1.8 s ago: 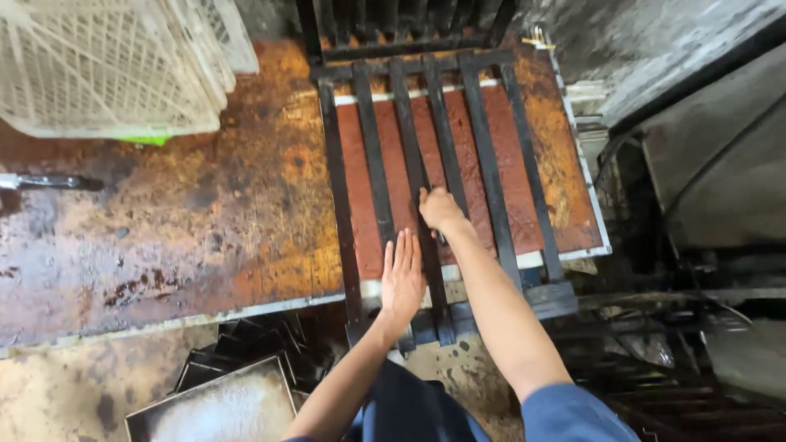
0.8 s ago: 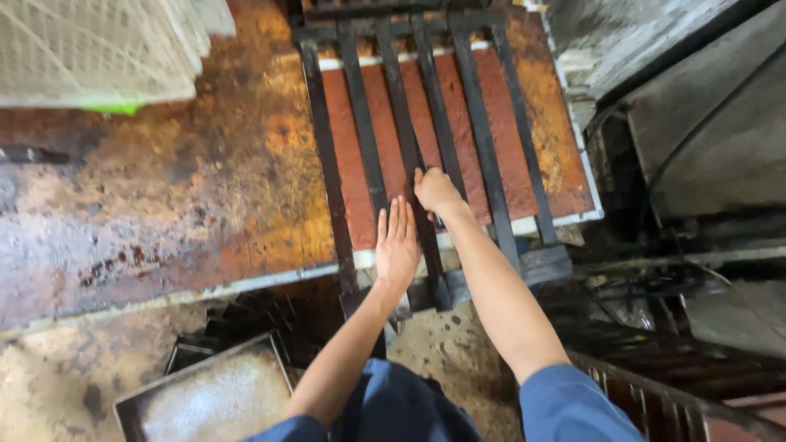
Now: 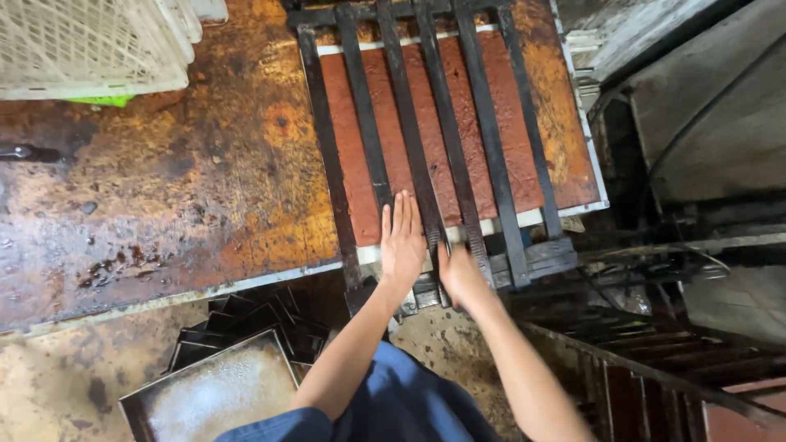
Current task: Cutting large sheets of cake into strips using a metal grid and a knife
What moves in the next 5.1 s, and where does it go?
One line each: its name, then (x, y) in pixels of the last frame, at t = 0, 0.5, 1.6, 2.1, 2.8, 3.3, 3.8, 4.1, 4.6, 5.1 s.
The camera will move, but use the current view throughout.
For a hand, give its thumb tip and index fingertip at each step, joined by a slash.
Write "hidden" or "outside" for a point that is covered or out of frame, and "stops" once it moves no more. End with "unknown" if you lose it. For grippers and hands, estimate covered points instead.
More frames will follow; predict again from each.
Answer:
long knife with black handle: (445, 241) (434, 182) (463, 306) (422, 176) (368, 82) (373, 108) (376, 113) (378, 123) (374, 123) (379, 143)
left hand: (421, 235)/(413, 198) (420, 236)/(415, 198) (421, 234)/(414, 198) (379, 257)/(373, 212) (384, 253)/(375, 195) (385, 251)/(374, 195) (383, 250)/(373, 195) (383, 246)/(373, 193) (379, 250)/(371, 197) (379, 252)/(369, 198)
right hand: (433, 246)/(442, 258) (424, 183)/(432, 203) (454, 335)/(463, 359) (417, 194)/(425, 194) (358, 90)/(360, 57) (366, 118)/(368, 85) (368, 121)/(371, 92) (370, 133)/(374, 100) (362, 133)/(365, 95) (362, 151)/(366, 111)

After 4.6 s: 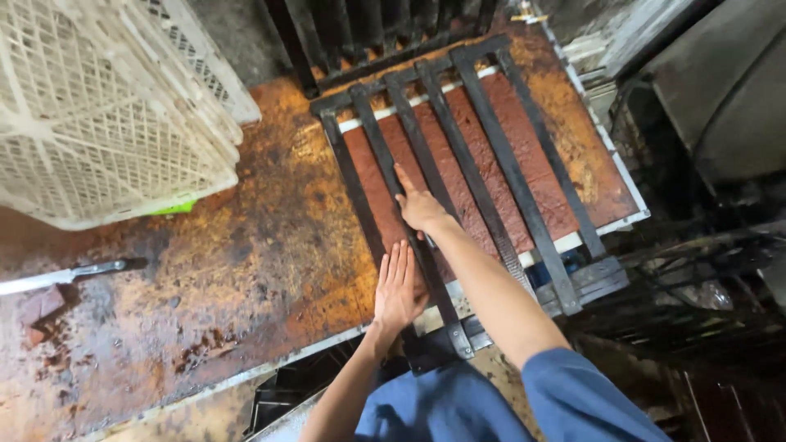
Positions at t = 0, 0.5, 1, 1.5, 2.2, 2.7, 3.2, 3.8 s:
long knife with black handle: (404, 187) (411, 204) (422, 241) (445, 294) (450, 296) (468, 337) (479, 361) (492, 380)
right hand: (395, 198)/(392, 164) (398, 214)/(395, 178) (410, 253)/(409, 213) (429, 311)/(425, 265) (428, 306)/(424, 262) (457, 355)/(453, 309) (473, 382)/(465, 334) (480, 405)/(474, 355)

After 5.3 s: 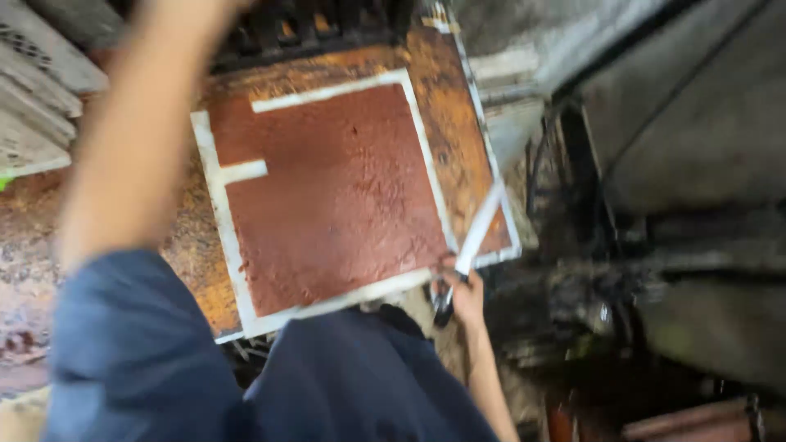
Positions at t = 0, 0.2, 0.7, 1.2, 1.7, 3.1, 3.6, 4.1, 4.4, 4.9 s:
long knife with black handle: (473, 243) (492, 238) (486, 218) (500, 219) (497, 220) (324, 307) (326, 303) (316, 301) (323, 303) (314, 297)
black metal cutting grid: (307, 25) (285, 5) stops
brown cake sheet on white board: (329, 196) (335, 195) (332, 197) (328, 193) (332, 197) (347, 190) stops
left hand: (312, 35)/(313, 5) (257, 102)/(252, 81) (257, 107)/(240, 103) (192, 154)/(181, 146) (261, 151)/(230, 132) (270, 323)/(257, 318) (266, 292)/(260, 293) (261, 295)/(254, 290) (264, 293)/(241, 293) (261, 291)/(241, 291)
right hand: (441, 274)/(443, 268) (460, 268)/(459, 259) (471, 246)/(468, 246) (482, 245)/(481, 242) (490, 241)/(476, 242) (354, 329)/(364, 308) (358, 327)/(369, 314) (344, 325)/(351, 315) (358, 329)/(369, 321) (343, 325)/(371, 322)

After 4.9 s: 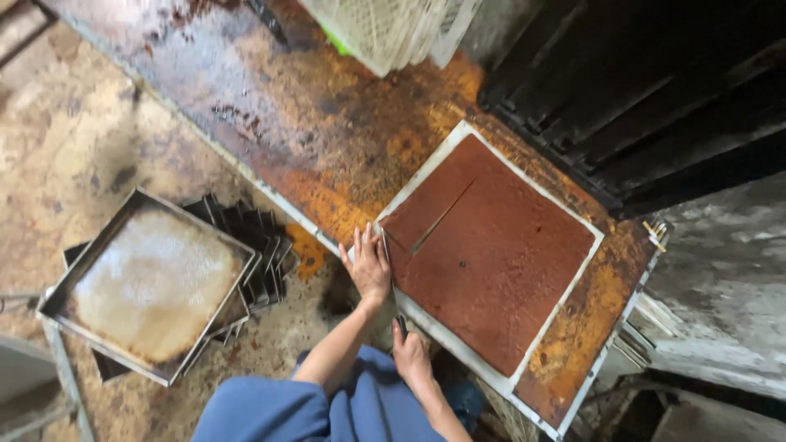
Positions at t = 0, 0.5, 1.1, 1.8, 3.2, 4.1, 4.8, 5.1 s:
long knife with black handle: (393, 285) (395, 293) (510, 332) (588, 360) (577, 347) (570, 344) (559, 330) (445, 263)
left hand: (381, 243)/(372, 228) (379, 247)/(374, 234) (387, 250)/(381, 242) (459, 171)/(451, 144) (453, 194)/(453, 169) (391, 244)/(388, 226) (406, 291)/(393, 228) (407, 233)/(392, 219)
right hand: (392, 323)/(402, 345) (399, 320)/(405, 347) (487, 373)/(472, 381) (550, 365)/(537, 378) (549, 360)/(537, 366) (540, 363)/(543, 364) (532, 356)/(533, 354) (443, 304)/(449, 297)

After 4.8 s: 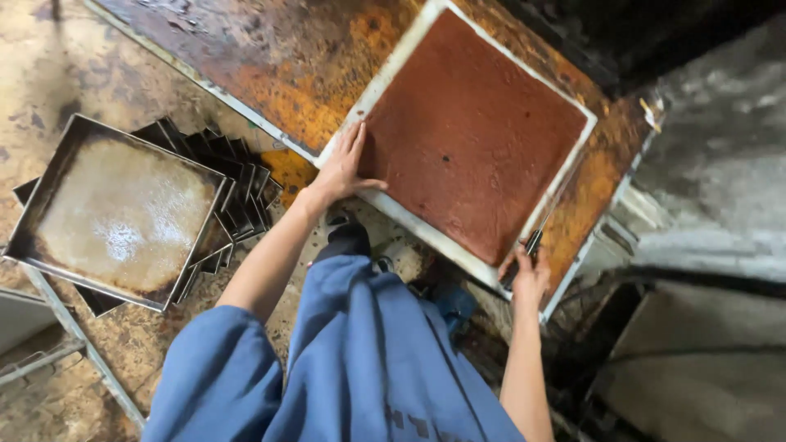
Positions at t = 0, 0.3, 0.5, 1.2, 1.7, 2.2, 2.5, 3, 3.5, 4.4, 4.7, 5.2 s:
long knife with black handle: (547, 217) (425, 158) (413, 146) (392, 153) (393, 160) (399, 180) (399, 181) (394, 170) (408, 208) (405, 196) (411, 220) (472, 293)
left hand: (386, 192)/(365, 124) (382, 130)/(365, 116) (386, 135)/(373, 114) (383, 125)/(377, 100) (381, 127)/(375, 103) (385, 125)/(376, 102) (387, 147)/(378, 124) (385, 148)/(376, 125) (388, 147)/(377, 125) (385, 149)/(375, 124) stops
right hand: (519, 246)/(520, 245) (425, 200)/(432, 194) (415, 189)/(426, 190) (394, 188)/(408, 190) (395, 189)/(410, 196) (403, 216)/(417, 223) (404, 218)/(417, 227) (398, 204)/(410, 216) (415, 245)/(426, 262) (407, 233)/(415, 260) (418, 254)/(424, 280) (468, 323)/(481, 337)

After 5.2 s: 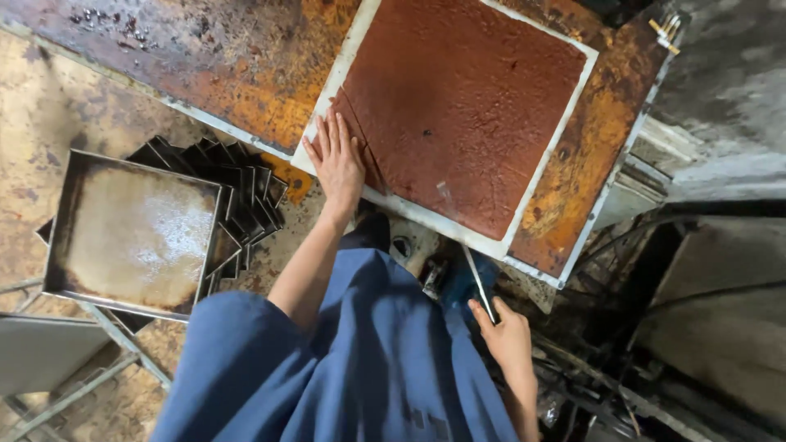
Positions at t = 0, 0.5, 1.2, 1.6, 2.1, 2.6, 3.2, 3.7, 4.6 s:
long knife with black handle: (474, 273) (451, 152) (360, 62) (368, 78) (380, 100) (384, 111) (399, 143) (386, 119) (434, 216)
left hand: (355, 138)/(340, 114) (396, 174)/(368, 133) (367, 80)/(354, 53) (369, 83)/(356, 58) (375, 103)/(364, 76) (383, 114)/(369, 87) (383, 114)/(371, 89) (394, 140)/(383, 115) (406, 171)/(399, 145)
right hand: (472, 305)/(489, 317) (449, 201)/(457, 196) (374, 112)/(366, 76) (382, 124)/(375, 84) (390, 144)/(384, 104) (395, 160)/(391, 119) (408, 185)/(405, 145) (403, 174)/(394, 133) (445, 267)/(442, 230)

